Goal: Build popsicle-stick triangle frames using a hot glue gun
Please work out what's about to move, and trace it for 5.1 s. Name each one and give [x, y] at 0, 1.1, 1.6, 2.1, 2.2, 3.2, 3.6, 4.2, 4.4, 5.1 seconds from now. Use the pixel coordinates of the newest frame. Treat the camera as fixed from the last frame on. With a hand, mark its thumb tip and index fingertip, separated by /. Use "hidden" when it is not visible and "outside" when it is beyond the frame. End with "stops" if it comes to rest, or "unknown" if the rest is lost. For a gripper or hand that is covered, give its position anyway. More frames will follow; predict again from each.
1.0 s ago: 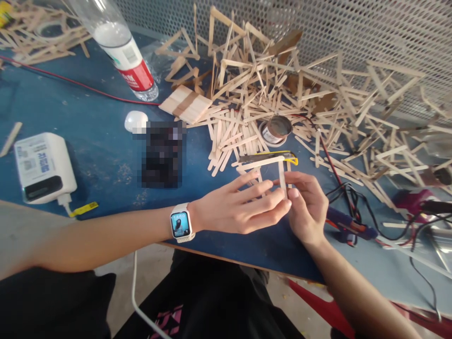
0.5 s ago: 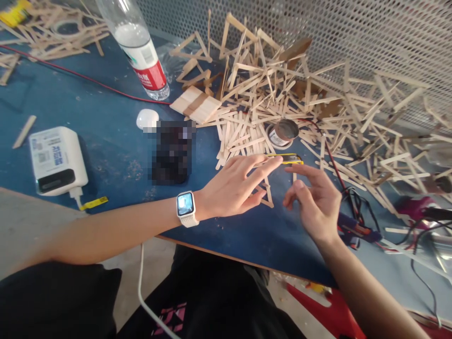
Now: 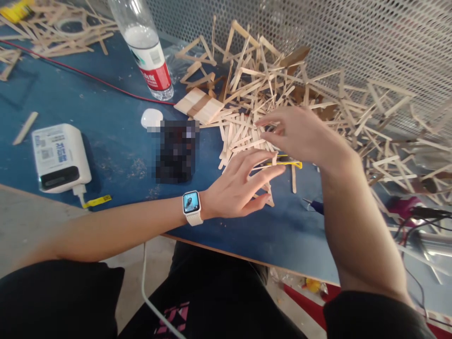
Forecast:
left hand: [268, 194]/[284, 170] [275, 83]/[285, 61] outside/[216, 54] [260, 60]/[251, 78] [255, 61]/[248, 86] [274, 49]/[258, 87] [264, 66]/[251, 96] [279, 47]/[267, 81] [277, 54]/[269, 85] [283, 73]/[276, 95]
right hand: [262, 134]/[252, 128] [271, 89]/[272, 87] [276, 94]/[278, 95] [262, 93]/[277, 59] [261, 89]/[278, 55] [301, 74]/[285, 82] [269, 86]/[261, 73] [295, 74]/[289, 87] [306, 61]/[302, 76] [278, 69]/[287, 79]

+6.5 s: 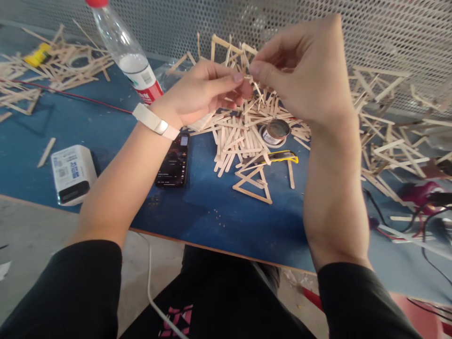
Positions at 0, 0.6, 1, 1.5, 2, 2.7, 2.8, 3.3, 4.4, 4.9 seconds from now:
left hand: [251, 70]/[250, 94] [255, 60]/[258, 78] [271, 78]/[258, 97] [255, 35]/[260, 60] [260, 38]/[266, 70] [259, 41]/[258, 71] [256, 44]/[252, 74] [257, 49]/[250, 80] [261, 95]/[262, 98] [261, 86]/[261, 94]
right hand: [257, 70]/[250, 73] [269, 14]/[264, 43] outside/[291, 16] [275, 10]/[265, 45] [265, 22]/[250, 49] [260, 27]/[243, 54] [257, 25]/[243, 54] [273, 11]/[255, 39] [250, 22]/[240, 41] [247, 34]/[249, 25]

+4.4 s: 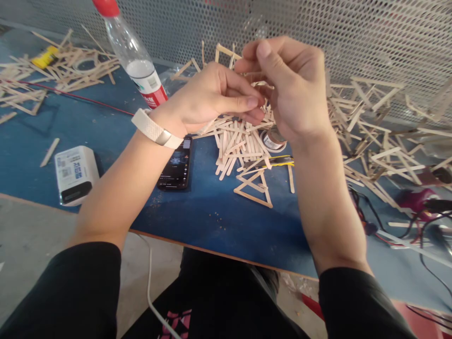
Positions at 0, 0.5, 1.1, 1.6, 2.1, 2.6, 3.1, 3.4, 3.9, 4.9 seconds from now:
left hand: [265, 104]/[266, 106] [266, 95]/[266, 102] [261, 69]/[263, 73] [267, 75]/[266, 85] [267, 89]/[266, 98] [270, 97]/[266, 102] [278, 88]/[264, 110] [271, 87]/[260, 106] [271, 64]/[267, 96] [264, 74]/[265, 93]
right hand: [258, 38]/[247, 55] [254, 48]/[256, 41] [261, 28]/[260, 69] [262, 37]/[257, 65] [273, 22]/[266, 54] [273, 28]/[270, 54] [270, 35]/[275, 23] [268, 30]/[272, 25] [253, 48]/[257, 27] [270, 36]/[276, 53]

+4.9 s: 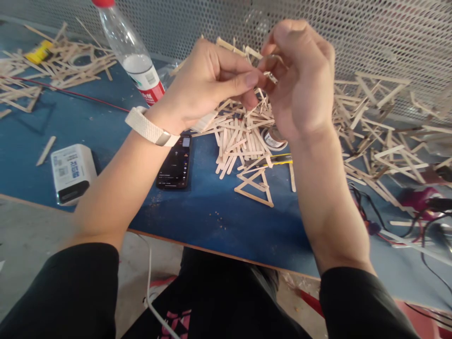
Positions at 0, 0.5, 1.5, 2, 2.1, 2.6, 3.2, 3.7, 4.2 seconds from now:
left hand: [266, 68]/[267, 88] [267, 66]/[266, 86] [269, 73]/[263, 95] [271, 80]/[270, 92] [274, 78]/[274, 89] [266, 65]/[273, 82] [267, 68]/[269, 89] [275, 63]/[266, 83] [281, 57]/[257, 71]
right hand: [273, 26]/[279, 45] [250, 44]/[259, 49] [261, 31]/[266, 59] [278, 15]/[259, 55] [266, 27]/[251, 59] [259, 33]/[248, 64] [263, 32]/[251, 55] [295, 15]/[282, 54] [182, 176]/[175, 170]

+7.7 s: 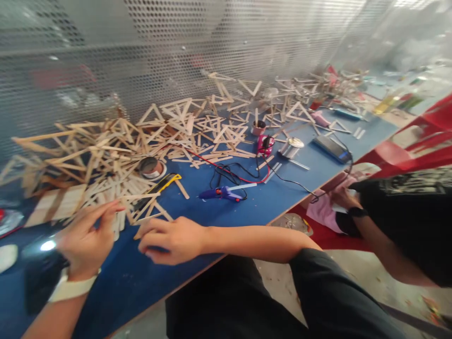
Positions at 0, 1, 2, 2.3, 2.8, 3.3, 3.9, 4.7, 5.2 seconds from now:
yellow utility knife: [164, 186] [164, 186] [157, 217] [158, 222] [158, 221] [163, 222] [162, 223] [167, 209] [161, 191]
popsicle-stick triangle frame: [152, 213] [152, 213] [152, 213] [152, 213] [152, 213] [152, 213] [152, 213] [154, 232] [151, 235]
left hand: [114, 208]/[119, 206] [115, 216]/[123, 209] [98, 218]/[116, 213] [108, 216]/[122, 214] [118, 219]/[129, 221] [130, 224]/[136, 215] [111, 220]/[123, 208] [133, 226]/[143, 216] [119, 213]/[130, 207]
right hand: [143, 254]/[140, 252] [175, 183]/[165, 180] [160, 221]/[162, 206] [164, 227]/[165, 215] [160, 225]/[167, 214] [165, 225]/[173, 216] [165, 225]/[173, 217] [170, 212]/[179, 201] [175, 191]/[175, 183]

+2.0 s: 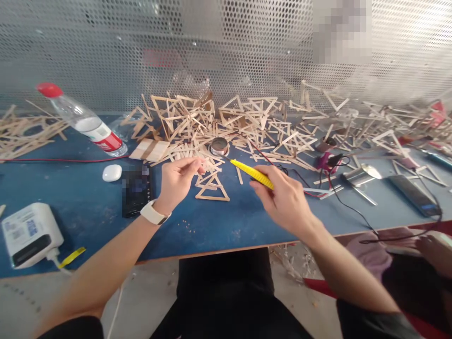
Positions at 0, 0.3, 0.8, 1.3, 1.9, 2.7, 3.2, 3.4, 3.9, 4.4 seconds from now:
yellow utility knife: [254, 174] [236, 183] [235, 182] [236, 186] [236, 185] [253, 174] [248, 159] [244, 151] [253, 161] [253, 161]
left hand: [203, 159]/[206, 163] [203, 162]/[207, 166] [208, 168]/[210, 174] [211, 176]/[214, 172] [200, 167]/[208, 162] [213, 178]/[220, 175] [208, 164]/[211, 164] [207, 165]/[210, 164] [210, 167]/[212, 173] [207, 162]/[209, 160]
right hand: [253, 179]/[252, 170] [237, 189]/[236, 181] [233, 187]/[238, 181] [233, 189]/[237, 186] [235, 189]/[238, 187] [248, 178]/[253, 175] [250, 165]/[251, 159] [249, 158]/[245, 148] [207, 162]/[203, 165] [223, 146]/[223, 152]

